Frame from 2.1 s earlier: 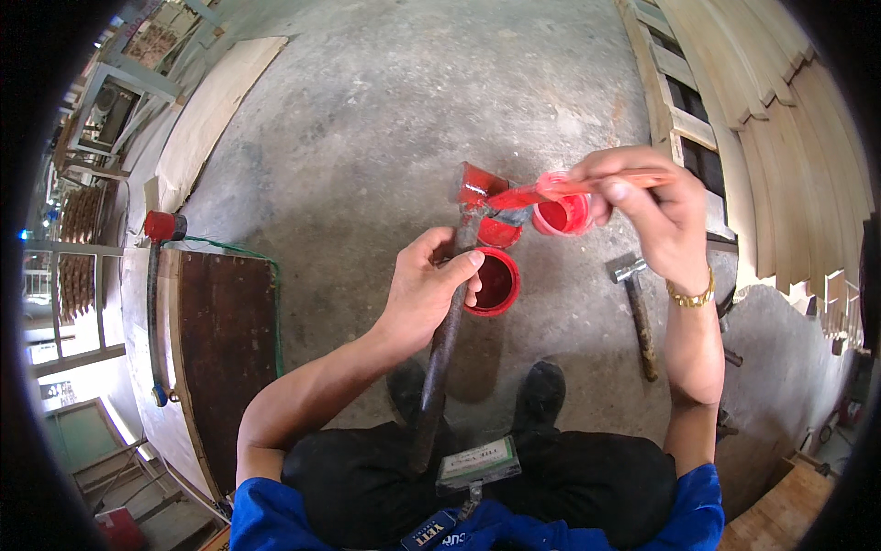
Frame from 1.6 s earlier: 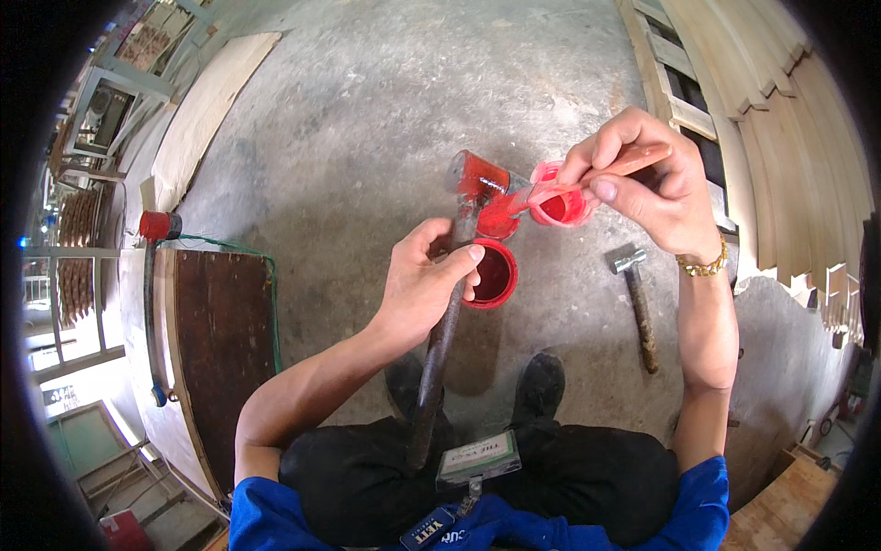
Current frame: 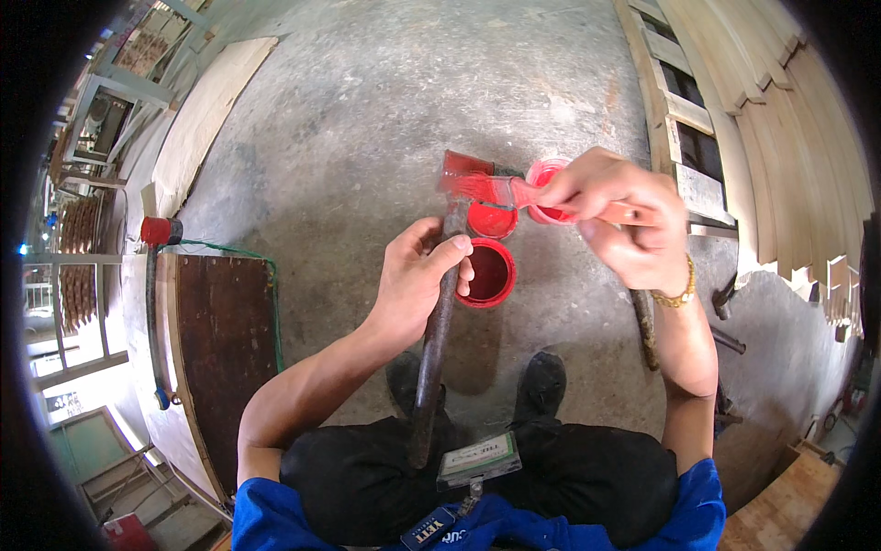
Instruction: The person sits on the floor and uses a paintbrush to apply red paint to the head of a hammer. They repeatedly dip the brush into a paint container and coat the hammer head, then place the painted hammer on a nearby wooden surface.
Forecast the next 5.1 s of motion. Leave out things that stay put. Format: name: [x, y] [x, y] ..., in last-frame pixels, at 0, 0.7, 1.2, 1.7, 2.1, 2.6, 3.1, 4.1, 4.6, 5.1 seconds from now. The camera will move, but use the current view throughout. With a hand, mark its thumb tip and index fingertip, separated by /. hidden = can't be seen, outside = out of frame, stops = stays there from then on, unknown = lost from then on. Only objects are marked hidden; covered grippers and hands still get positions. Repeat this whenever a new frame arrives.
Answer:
rubber mallet with metal handle: [445, 292] [442, 285] [448, 295] [454, 298] [445, 304] [430, 303] [429, 288] [448, 309] [450, 305] [452, 297]
red paintbrush: [540, 196] [513, 218] [519, 229] [517, 232] [510, 227] [519, 221] [584, 198] [544, 237] [539, 222] [519, 223]
left hand: [463, 237]/[467, 241] [434, 208]/[463, 217] [438, 215]/[467, 227] [439, 214]/[470, 227] [439, 217]/[473, 233] [435, 216]/[473, 229] [457, 230]/[477, 221] [481, 273]/[473, 268] stops
right hand: [603, 210]/[596, 209] [555, 267]/[551, 263] [563, 272]/[554, 269] [565, 275]/[556, 276] [554, 265]/[547, 264] [566, 262]/[557, 262] [619, 216]/[620, 207] [577, 251]/[576, 243] [585, 252]/[583, 247] [559, 239]/[557, 233]

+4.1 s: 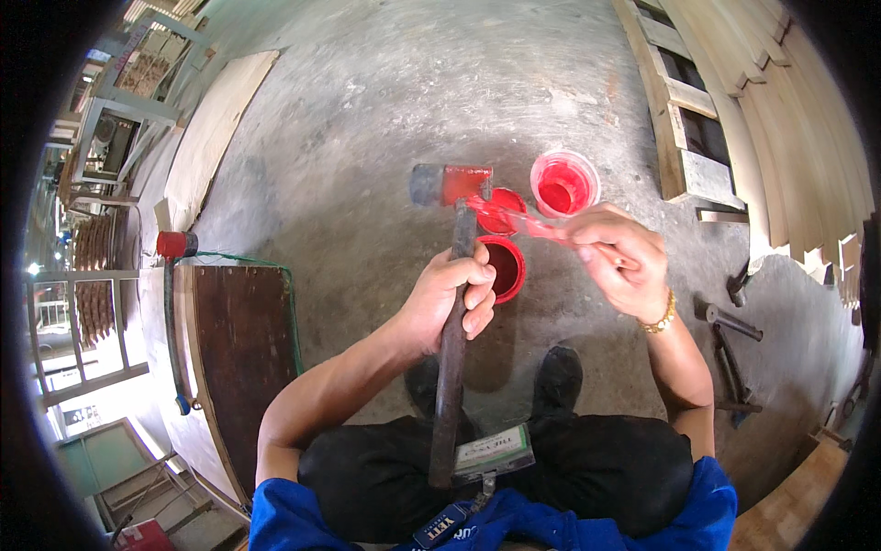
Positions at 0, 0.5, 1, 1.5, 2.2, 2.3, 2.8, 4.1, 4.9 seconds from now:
rubber mallet with metal handle: [456, 306] [458, 302] [460, 294] [460, 304] [449, 282] [436, 240] [371, 270] [410, 281] [430, 284]
red paintbrush: [544, 230] [537, 215] [518, 217] [565, 185] [547, 254] [545, 236] [516, 262] [500, 264] [545, 229]
left hand: [486, 270]/[478, 265] [489, 270]/[478, 265] [490, 267]/[473, 267] [491, 271]/[475, 269] [476, 256]/[468, 250] [464, 228]/[457, 228] [406, 232]/[390, 255] [429, 282]/[413, 284] [442, 292]/[425, 286]
right hand: [577, 242]/[576, 234] [585, 243]/[582, 237] [559, 231]/[555, 225] [595, 209]/[596, 205] [564, 254]/[566, 248] [577, 245]/[578, 236] [530, 269]/[525, 255] [505, 273]/[505, 266] [581, 215]/[580, 208]

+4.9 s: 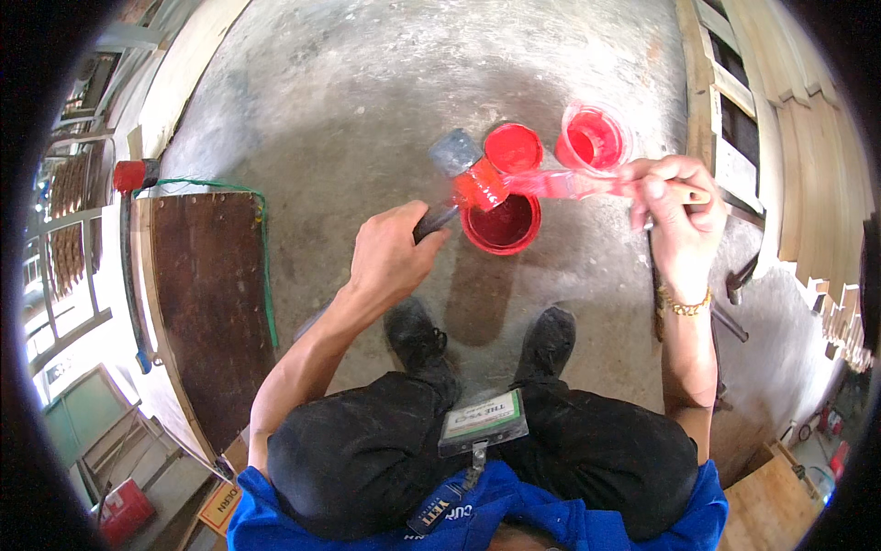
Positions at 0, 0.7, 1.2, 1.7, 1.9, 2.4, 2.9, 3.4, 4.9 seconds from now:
rubber mallet with metal handle: [429, 223] [435, 237] [430, 250] [402, 253] [399, 245] [413, 257] [427, 199] hidden outside
red paintbrush: [592, 185] [623, 180] [634, 197] [642, 253] [622, 247] [631, 212] [675, 191] hidden hidden
left hand: [443, 234]/[422, 225] [452, 247]/[438, 230] [450, 265]/[449, 237] [431, 269]/[430, 246] [424, 269]/[424, 250] [430, 280]/[436, 255] [438, 265]/[431, 226] unknown
right hand: [639, 181]/[639, 172] [696, 172]/[690, 166] [722, 175]/[708, 173] [733, 219]/[712, 203] [695, 210]/[680, 211] [698, 183]/[688, 183] [751, 205]/[743, 182] unknown

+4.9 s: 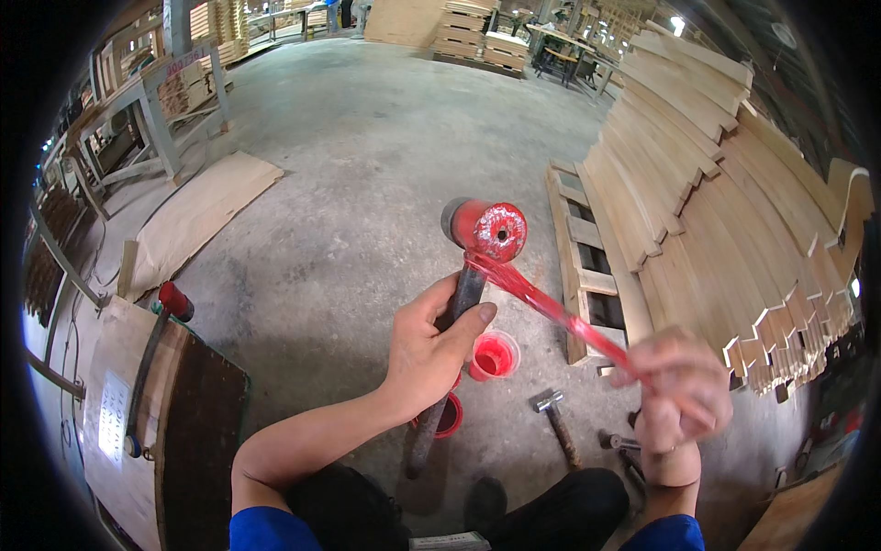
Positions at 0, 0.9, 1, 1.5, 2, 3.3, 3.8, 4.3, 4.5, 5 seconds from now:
rubber mallet with metal handle: [461, 306] [460, 320] [461, 317] [459, 322] [462, 325] [438, 306] [439, 308] [444, 311] [446, 311] [455, 322]
red paintbrush: [575, 326] [615, 259] [573, 297] [581, 312] [602, 277] [611, 293] [566, 312] [515, 324] [505, 311] [583, 281]
left hand: [487, 311]/[486, 290] [485, 317]/[483, 313] [483, 315]/[481, 319] [478, 312]/[481, 312] [487, 316]/[486, 320] [453, 309]/[451, 282] [451, 311]/[443, 289] [454, 316]/[448, 296] [454, 318]/[448, 297] [463, 328]/[459, 307]
right hand: [632, 382]/[639, 366] [635, 308]/[642, 293] [599, 353]/[607, 340] [590, 363]/[606, 352] [655, 303]/[646, 291] [653, 336]/[657, 318] [597, 341]/[602, 336] [526, 357]/[530, 346] [518, 353]/[520, 343] [629, 274]/[624, 270]

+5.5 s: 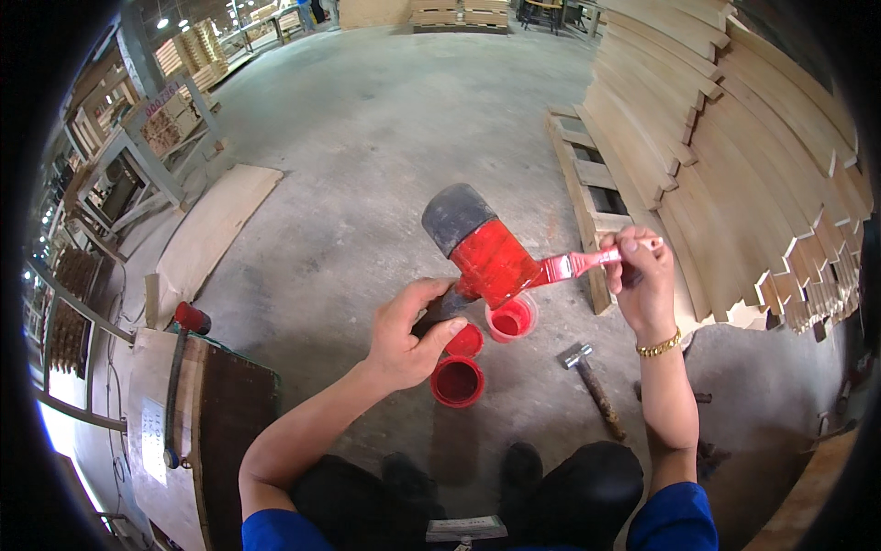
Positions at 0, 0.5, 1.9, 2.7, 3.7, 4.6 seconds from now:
rubber mallet with metal handle: [449, 300] [422, 287] [144, 339] [160, 348] hidden hidden
red paintbrush: [585, 262] [527, 299] [554, 310] [541, 312] hidden [719, 493]
left hand: [458, 319]/[451, 288] [401, 291]/[446, 288] [170, 332]/[163, 338] [180, 342]/[175, 341] [296, 339]/[294, 318] [331, 365]/[324, 349]
right hand: [634, 234]/[625, 232] [580, 379]/[588, 364] [576, 318]/[574, 309] [563, 320]/[560, 312] [721, 402]/[721, 402] [705, 467]/[704, 466]

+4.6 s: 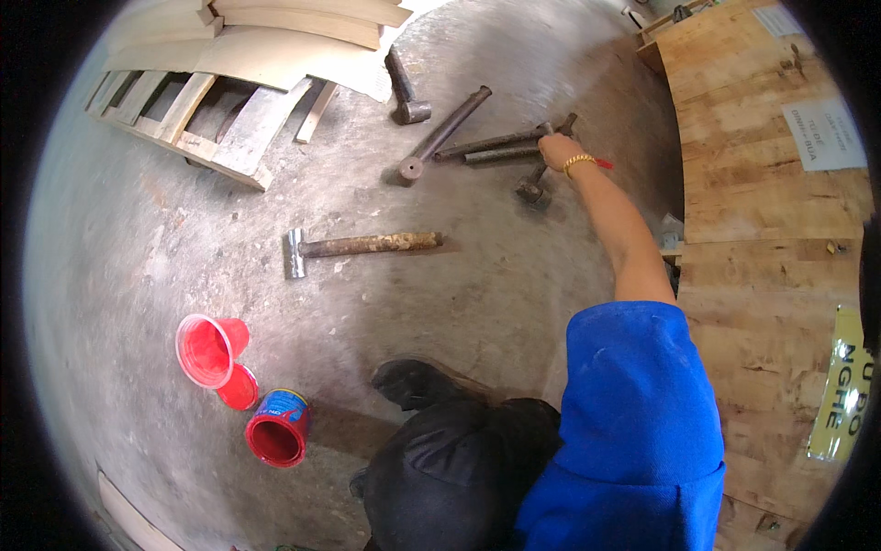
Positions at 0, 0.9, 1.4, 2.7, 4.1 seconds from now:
red paintbrush: [595, 161] [503, 179] [375, 216] [258, 440] [213, 474]
rubber mallet with metal handle: [545, 165] [452, 238] [291, 301] [350, 507] [260, 529]
left hand: outside/[233, 550] [271, 470]/[267, 456] [295, 333]/[286, 309] [337, 493]/[344, 497] [273, 538]/[263, 526]
right hand: [547, 152]/[545, 151] [456, 243]/[464, 232] [316, 280]/[328, 256] [262, 436]/[258, 438] [166, 433]/[156, 417]

